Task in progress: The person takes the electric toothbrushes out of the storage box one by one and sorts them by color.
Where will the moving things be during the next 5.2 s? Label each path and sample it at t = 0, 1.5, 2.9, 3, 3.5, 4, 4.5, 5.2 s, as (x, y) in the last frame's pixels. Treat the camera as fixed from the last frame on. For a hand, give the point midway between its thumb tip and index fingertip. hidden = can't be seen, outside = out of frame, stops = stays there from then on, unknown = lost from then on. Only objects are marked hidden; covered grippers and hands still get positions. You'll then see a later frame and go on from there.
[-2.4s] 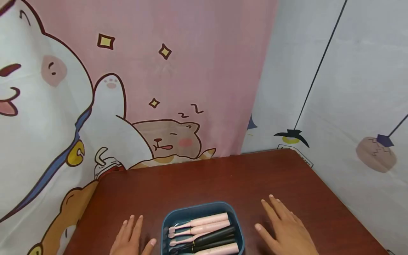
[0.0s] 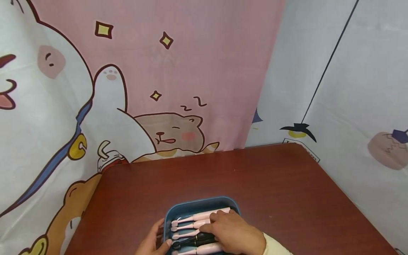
black electric toothbrush: (201, 237) (200, 225) (248, 189) (249, 189) (256, 188) (265, 188) stops
right hand: (211, 237) (209, 232) (252, 190) (253, 190) (261, 189) (269, 189) stops

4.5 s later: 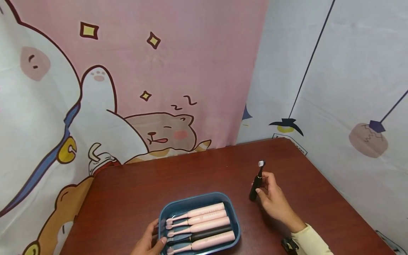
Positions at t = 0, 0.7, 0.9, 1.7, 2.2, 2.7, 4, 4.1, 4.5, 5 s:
right hand: (262, 183) (260, 184) (260, 185) (259, 185) (260, 183) (269, 177) (225, 195) (220, 198) (209, 213) (204, 218)

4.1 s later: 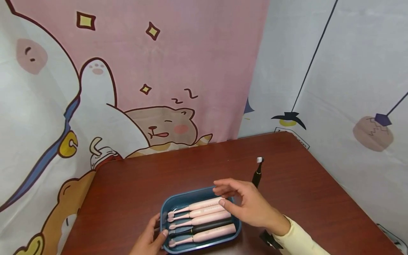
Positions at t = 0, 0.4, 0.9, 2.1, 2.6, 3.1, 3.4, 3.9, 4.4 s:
pink electric toothbrush: (203, 236) (203, 236) (203, 236) (203, 236) (203, 236) (203, 236) (207, 241) stops
right hand: (222, 193) (210, 207) (206, 212) (198, 221) (196, 233) (201, 236) (201, 237) (199, 243) (209, 249)

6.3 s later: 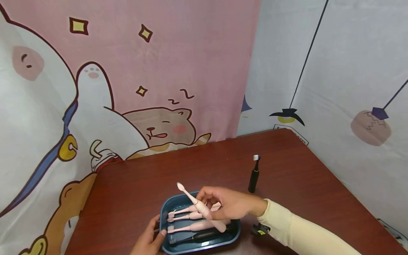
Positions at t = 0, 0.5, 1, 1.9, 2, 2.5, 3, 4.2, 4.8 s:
pink electric toothbrush: (203, 210) (214, 202) (232, 194) (294, 158) (295, 157) (291, 151) (290, 151) stops
right hand: (206, 212) (216, 205) (236, 197) (300, 163) (301, 160) (298, 153) stops

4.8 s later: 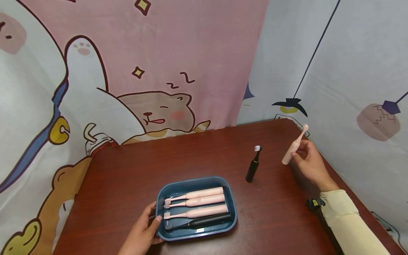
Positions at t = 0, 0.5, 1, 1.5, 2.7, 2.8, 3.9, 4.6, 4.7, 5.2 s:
right hand: (301, 147) (313, 146) (306, 147) (280, 154) (203, 202) (202, 206) (197, 217) (199, 217) (199, 218) (203, 227)

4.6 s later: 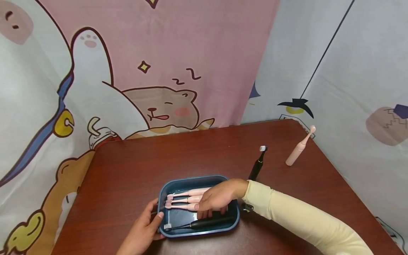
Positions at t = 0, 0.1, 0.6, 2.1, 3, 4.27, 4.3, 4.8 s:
black electric toothbrush: (201, 224) (201, 227) (201, 226) (220, 197) (255, 182) (263, 176) stops
right hand: (202, 215) (202, 217) (206, 226) (225, 199) (260, 184) (268, 179) stops

